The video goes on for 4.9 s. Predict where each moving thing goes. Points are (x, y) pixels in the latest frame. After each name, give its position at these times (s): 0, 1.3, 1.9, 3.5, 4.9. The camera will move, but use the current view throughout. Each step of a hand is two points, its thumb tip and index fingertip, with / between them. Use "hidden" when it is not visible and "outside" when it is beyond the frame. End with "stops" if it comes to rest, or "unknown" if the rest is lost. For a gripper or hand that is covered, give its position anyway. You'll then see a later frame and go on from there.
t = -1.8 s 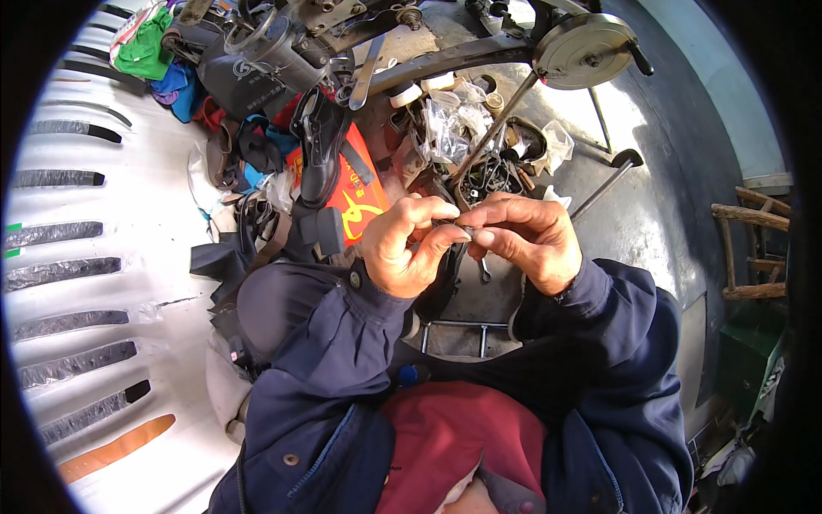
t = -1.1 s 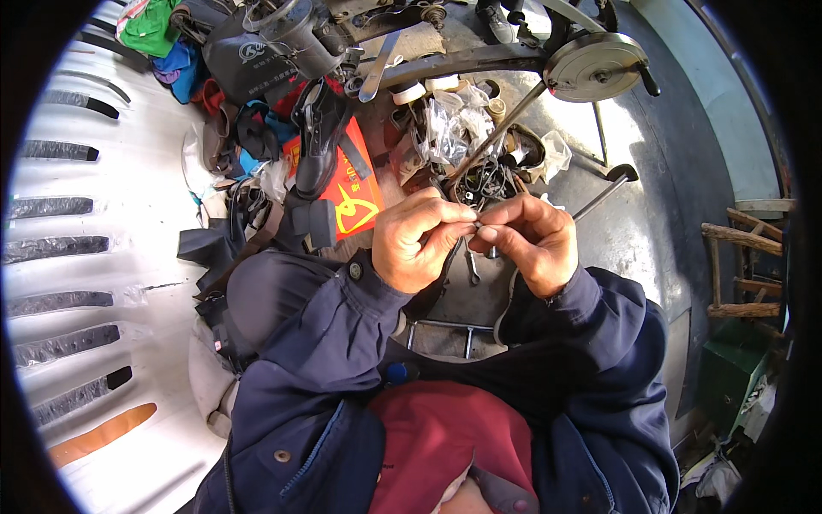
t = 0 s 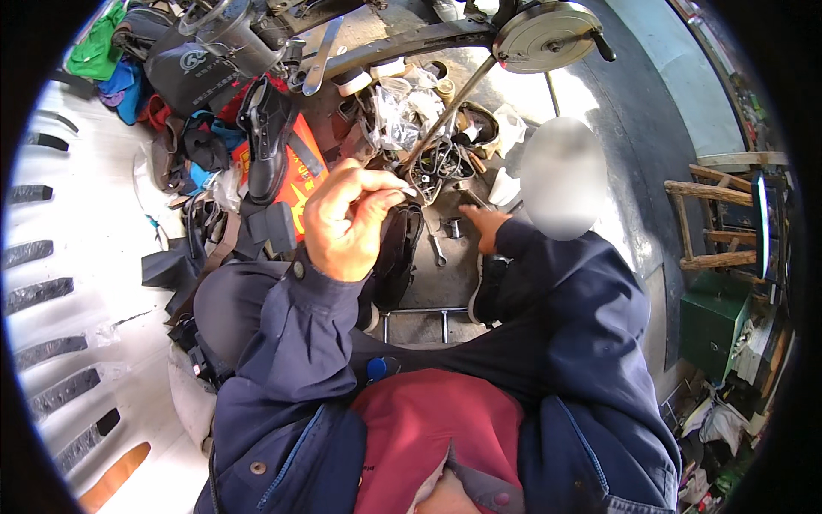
small metal bobbin shuttle: (410, 191) (402, 238) (407, 270) (328, 226) (221, 239)
large metal scissors: (480, 203) (499, 240) (474, 282) (413, 286) hidden
left hand: (392, 190)/(394, 187) (395, 239)/(394, 232) (408, 266)/(412, 268) (335, 232)/(334, 221) (212, 236)/(221, 233)
right hand: (475, 238)/(464, 211) (485, 289)/(511, 252) (471, 323)/(495, 278) (429, 282)/(406, 340) (443, 161)/(457, 167)

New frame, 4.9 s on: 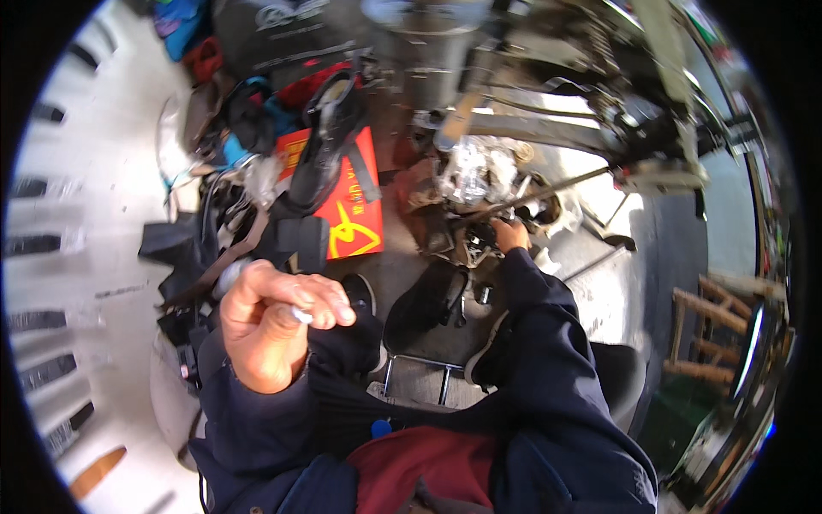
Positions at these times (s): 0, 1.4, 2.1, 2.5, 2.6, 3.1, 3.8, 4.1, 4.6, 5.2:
small metal bobbin shuttle: (302, 315) hidden (109, 184) (276, 146) (368, 186) (463, 243) (491, 285) (503, 288) (484, 269) (470, 307)
left hand: (291, 311)/(299, 303) (81, 219)/(88, 209) (105, 207)/(115, 194) (258, 163)/(280, 160) (347, 192)/(361, 195) (449, 242)/(459, 248) (491, 281)/(493, 281) (495, 286)/(494, 286) (479, 273)/(479, 272) (461, 255)/(496, 258)
right hand: (491, 221)/(501, 229) (444, 255)/(447, 248) (361, 219)/(370, 210) (488, 243)/(495, 236) (483, 264)/(486, 251) (456, 307)/(453, 282) (496, 297)/(499, 271) (513, 296)/(512, 275) (541, 289)/(537, 285) (487, 301)/(480, 294)

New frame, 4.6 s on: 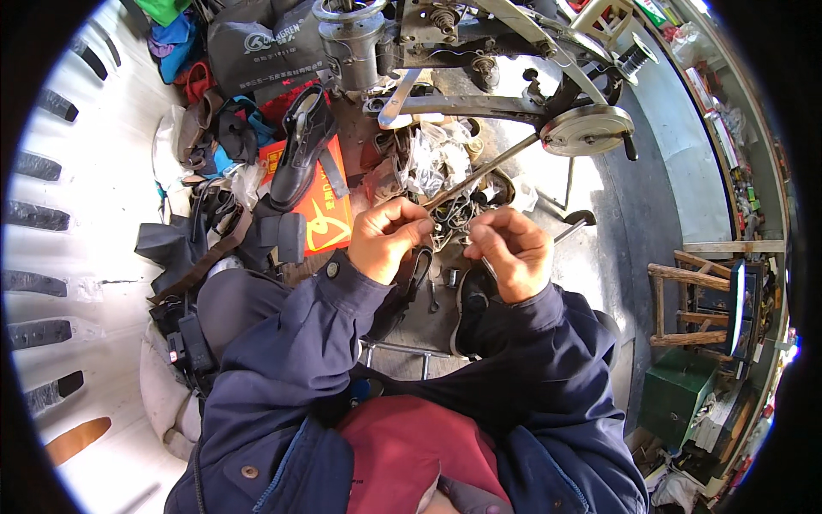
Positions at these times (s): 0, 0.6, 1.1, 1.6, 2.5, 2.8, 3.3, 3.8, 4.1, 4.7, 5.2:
small metal bobbin shuttle: (430, 221) (423, 256) (435, 247) (426, 239) (422, 225) (421, 224) (413, 231) (426, 240) (431, 242) (437, 241) (439, 237)
left hand: (427, 225)/(427, 225) (409, 209)/(441, 212) (433, 249)/(446, 210) (418, 227)/(441, 227) (421, 217)/(418, 230) (419, 220)/(417, 224) (400, 210)/(421, 216) (432, 238)/(448, 217) (434, 242)/(444, 222) stops
right hand: (480, 228)/(476, 226) (434, 245)/(429, 241) (461, 228)/(455, 231) (466, 219)/(460, 224) (449, 236)/(445, 238) (448, 236)/(443, 238) (456, 229)/(449, 230) (447, 228)/(443, 229) (451, 225)/(448, 226) (453, 215)/(449, 221) (457, 213)/(453, 218)

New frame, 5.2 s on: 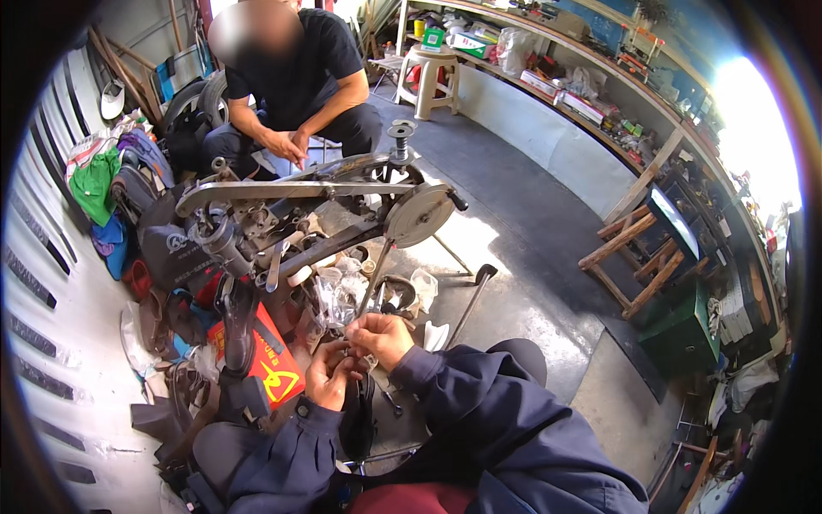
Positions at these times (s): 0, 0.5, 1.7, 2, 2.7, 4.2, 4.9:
small metal bobbin shuttle: (349, 353) (337, 346) (328, 344) (329, 344) (343, 353) (334, 351) (342, 356)
left hand: (348, 356)/(346, 345) (326, 349)/(337, 344) (318, 347)/(331, 342) (320, 347)/(332, 344) (340, 355)/(344, 343) (316, 346)/(321, 349) (336, 362)/(338, 365)
right hand: (349, 330)/(349, 335) (356, 336)/(356, 332) (353, 349)/(352, 343) (353, 348)/(353, 343) (355, 352)/(353, 343) (345, 348)/(342, 346) (348, 351)/(350, 352)

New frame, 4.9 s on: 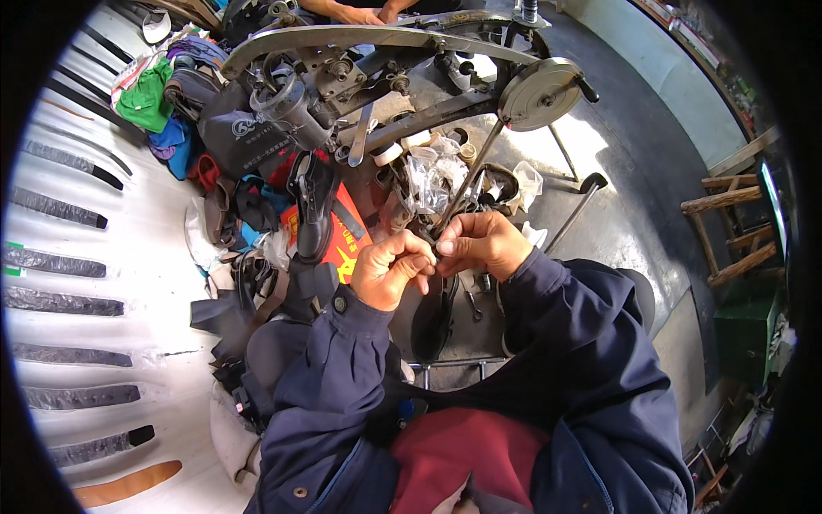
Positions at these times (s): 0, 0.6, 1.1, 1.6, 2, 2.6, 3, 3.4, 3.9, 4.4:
small metal bobbin shuttle: (434, 251) (441, 247) (443, 244) (434, 242) (437, 247) (428, 243) (436, 242) (430, 244) (408, 229) (420, 246)
left hand: (427, 257)/(428, 260) (424, 254)/(429, 260) (418, 252)/(427, 255) (411, 248)/(418, 248) (411, 251)/(420, 253) (408, 246)/(414, 248) (395, 242)/(410, 241) (429, 246)/(429, 260) (393, 227)/(403, 242) (409, 237)/(423, 252)
right hand: (443, 244)/(445, 246) (450, 240)/(452, 237) (455, 236)/(457, 233) (451, 237)/(450, 231) (448, 239)/(447, 235) (442, 245)/(429, 234) (444, 240)/(429, 232) (437, 257)/(430, 239) (447, 236)/(441, 226) (435, 253)/(431, 246)

